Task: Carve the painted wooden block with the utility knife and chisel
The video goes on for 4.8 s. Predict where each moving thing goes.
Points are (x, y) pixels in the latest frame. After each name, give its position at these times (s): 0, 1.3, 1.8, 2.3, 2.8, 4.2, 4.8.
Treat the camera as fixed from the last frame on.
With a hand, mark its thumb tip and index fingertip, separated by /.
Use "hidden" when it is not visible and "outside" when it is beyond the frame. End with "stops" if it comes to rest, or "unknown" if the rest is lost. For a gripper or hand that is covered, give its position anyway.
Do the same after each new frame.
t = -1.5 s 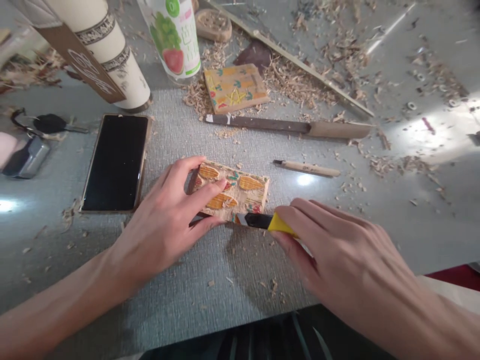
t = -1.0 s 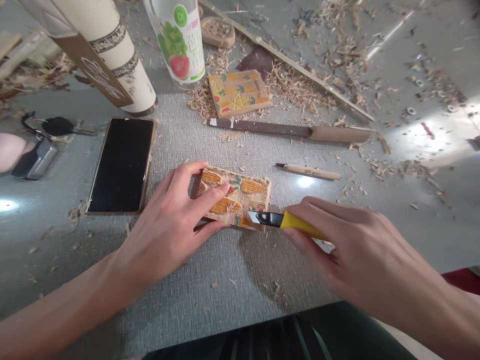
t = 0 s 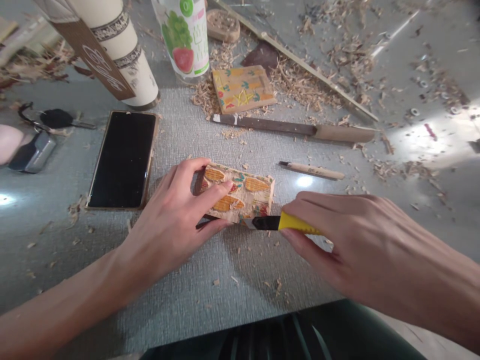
right hand: (289, 227)/(291, 230) (287, 234)/(288, 239) (290, 224)/(290, 233) (283, 223)/(291, 241) (285, 220)/(283, 226) (288, 225)/(284, 229) (285, 219)/(281, 223)

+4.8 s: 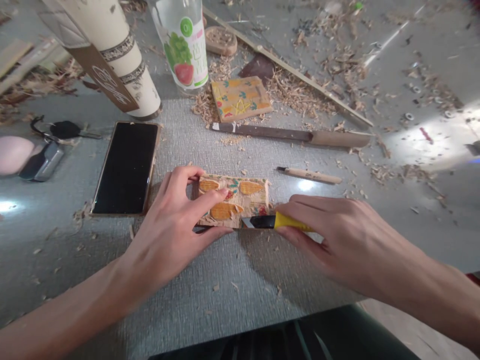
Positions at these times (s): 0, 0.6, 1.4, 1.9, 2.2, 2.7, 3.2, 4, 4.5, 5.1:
wooden block painted with carrots: (233, 202) (234, 203) (241, 134) (225, 173) (251, 185) (247, 184) (245, 184) (250, 182) (271, 192) (245, 188)
yellow utility knife: (286, 222) (325, 194) (366, 136) (308, 171) (313, 158) (295, 160) stops
small wooden-handled chisel: (309, 175) (309, 175) (309, 175) (309, 175) (309, 175) (309, 175) (317, 147) (316, 154) (314, 161) (241, 171)
left hand: (229, 221)/(224, 196) (223, 222)/(224, 193) (236, 175)/(272, 99) (219, 194)/(230, 136) (240, 206)/(244, 154) (236, 206)/(240, 164) (234, 206)/(237, 168) (235, 205)/(240, 169) (290, 187)/(298, 177) (261, 170)/(253, 169)
right hand: (283, 224)/(280, 227) (302, 202)/(307, 201) (326, 159)/(361, 164) (298, 192)/(312, 191) (297, 166)/(298, 162) (326, 141)/(332, 145) (323, 146)/(314, 150) unknown

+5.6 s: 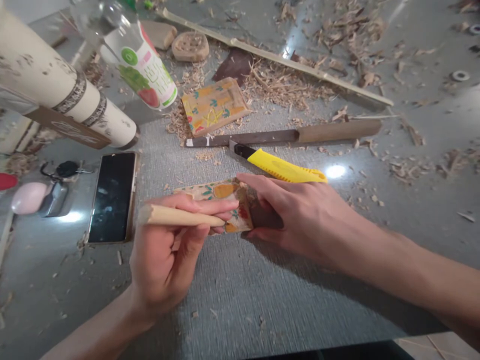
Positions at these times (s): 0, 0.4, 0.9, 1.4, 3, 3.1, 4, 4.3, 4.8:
wooden block painted with carrots: (216, 204) (214, 203) (214, 203) (214, 208) (214, 208) (214, 208) (214, 208) (227, 210) (208, 215)
small wooden-handled chisel: (189, 218) (185, 238) (184, 242) (195, 249) (214, 218) (214, 215) hidden hidden (217, 258)
long metal file with wooden handle: (285, 135) (285, 135) (285, 135) (285, 135) (323, 161) (334, 137) (300, 116) stops
left hand: (208, 223)/(207, 211) (217, 228)/(226, 232) (219, 228)/(213, 246) (227, 236)/(241, 243) (225, 235)/(230, 238) (225, 236)/(230, 238) unknown
right hand: (252, 228)/(241, 187) (253, 225)/(242, 189) (257, 225)/(242, 189) (261, 214)/(248, 181) outside (470, 205)/outside (290, 168)/(301, 115) (241, 243)/(221, 187) (236, 239)/(224, 182)

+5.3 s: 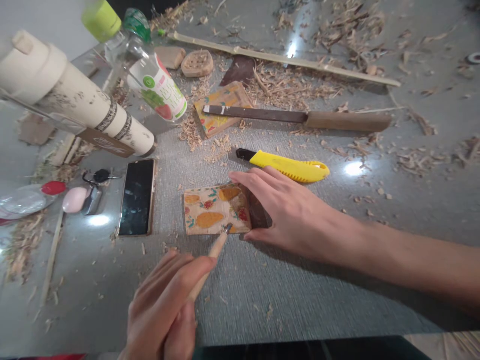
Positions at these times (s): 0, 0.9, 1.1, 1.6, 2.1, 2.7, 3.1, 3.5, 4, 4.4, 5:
small wooden-handled chisel: (210, 234) (192, 225) (174, 284) (194, 273) (194, 270) (222, 255) (183, 218) (178, 293) (186, 273) (187, 270) (198, 250)
right hand: (243, 232)/(228, 182) (243, 240)/(227, 186) (242, 241)/(226, 186) (242, 238)/(225, 186) (242, 241)/(228, 186) (240, 237)/(229, 186) (241, 238)/(227, 188) (239, 240)/(227, 184) (239, 242)/(226, 188) (239, 241)/(227, 187) (298, 129)/(287, 121)

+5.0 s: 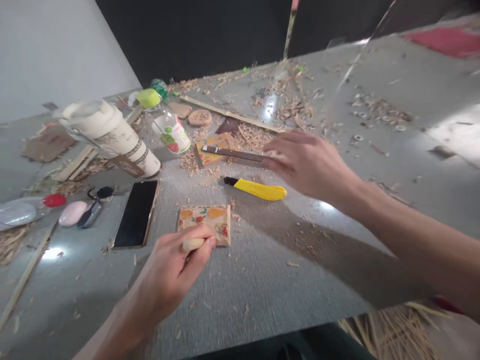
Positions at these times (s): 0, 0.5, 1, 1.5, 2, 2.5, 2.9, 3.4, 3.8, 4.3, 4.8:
small wooden-handled chisel: (194, 244) (198, 241) (201, 239) (197, 243) (194, 247) (182, 274) (189, 283) (176, 284) (186, 274) (190, 271) (204, 275)
long metal file with wooden handle: (263, 159) (265, 149) (249, 208) (234, 237) (268, 149) (261, 155) stops
left hand: (209, 237)/(210, 258) (210, 239)/(208, 265) (212, 237)/(200, 269) (205, 241)/(214, 242) (208, 243)/(204, 267) (191, 266)/(203, 275) (198, 280)/(214, 275) (184, 278)/(203, 276) (197, 265)/(211, 272) (207, 251)/(212, 270) (201, 287)/(217, 290)
right hand: (261, 169)/(257, 163) (281, 171)/(293, 171) (295, 245)/(323, 239) (282, 257)/(308, 250) (272, 159)/(285, 164) (235, 218)/(235, 188) (221, 251)/(213, 205) (221, 255)/(213, 205) (221, 255)/(213, 209) (219, 256)/(213, 209) (218, 257)/(213, 209)

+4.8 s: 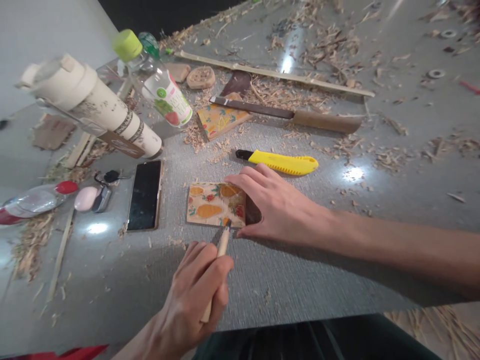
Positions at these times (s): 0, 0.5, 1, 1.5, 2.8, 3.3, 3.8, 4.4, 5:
wooden block painted with carrots: (216, 204) (212, 210) (210, 213) (212, 212) (205, 219) (205, 219) (205, 219) (221, 209) (210, 205)
yellow utility knife: (277, 162) (277, 162) (277, 162) (277, 162) (277, 162) (277, 162) (277, 162) (277, 162) (264, 160)
small wooden-handled chisel: (219, 263) (217, 233) (191, 266) (187, 238) (217, 187) (217, 187) (217, 187) (227, 167) (238, 168)
left hand: (217, 273)/(235, 278) (201, 251)/(214, 266) (195, 263)/(208, 281) (191, 255)/(207, 248) (174, 275)/(216, 225) outside (211, 333)/(266, 298) (226, 230)/(223, 182) (219, 225)/(208, 185)
right hand: (234, 239)/(224, 189) (237, 239)/(223, 192) (237, 240)/(221, 188) (238, 236)/(222, 188) (240, 359)/(248, 298) unknown

